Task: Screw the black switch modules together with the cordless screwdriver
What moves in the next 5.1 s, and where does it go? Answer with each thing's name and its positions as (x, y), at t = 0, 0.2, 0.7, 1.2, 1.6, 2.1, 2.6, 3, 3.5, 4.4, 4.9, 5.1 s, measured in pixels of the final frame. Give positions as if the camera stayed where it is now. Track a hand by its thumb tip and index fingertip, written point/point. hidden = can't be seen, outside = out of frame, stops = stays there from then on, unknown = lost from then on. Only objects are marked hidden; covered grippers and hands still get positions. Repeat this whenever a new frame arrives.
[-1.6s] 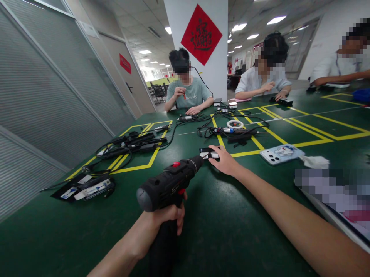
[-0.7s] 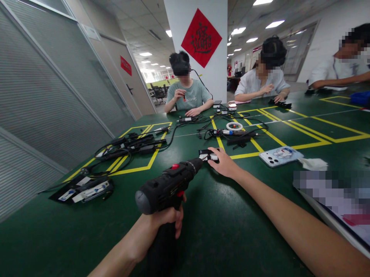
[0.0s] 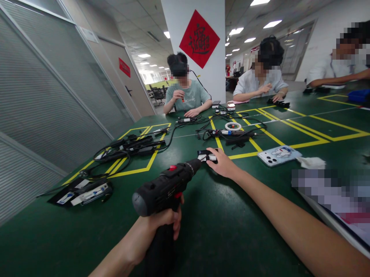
left hand: (179, 214)/(184, 206) (179, 213)/(184, 206) (178, 215)/(185, 200) (178, 214)/(184, 203) (179, 214)/(185, 200) stops

